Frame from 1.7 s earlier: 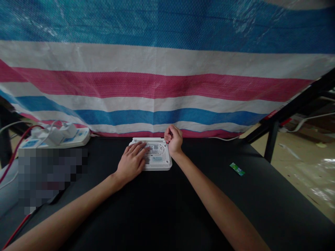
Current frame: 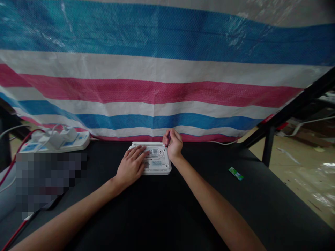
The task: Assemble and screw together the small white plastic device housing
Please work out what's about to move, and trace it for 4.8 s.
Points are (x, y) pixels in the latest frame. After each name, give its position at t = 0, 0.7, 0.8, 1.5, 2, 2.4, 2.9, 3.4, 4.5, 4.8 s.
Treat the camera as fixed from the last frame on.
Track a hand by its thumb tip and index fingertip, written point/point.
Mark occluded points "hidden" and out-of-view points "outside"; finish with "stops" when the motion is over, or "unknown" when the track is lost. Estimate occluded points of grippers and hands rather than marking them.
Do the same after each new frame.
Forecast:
right hand: (171, 128)/(168, 136) (167, 133)/(169, 135) (166, 133)/(170, 135) (165, 133)/(168, 136) (164, 133)/(168, 135) (164, 133)/(168, 136) (164, 133)/(168, 135) (164, 133)/(167, 136) (164, 132)/(166, 135) (169, 130)/(166, 138)

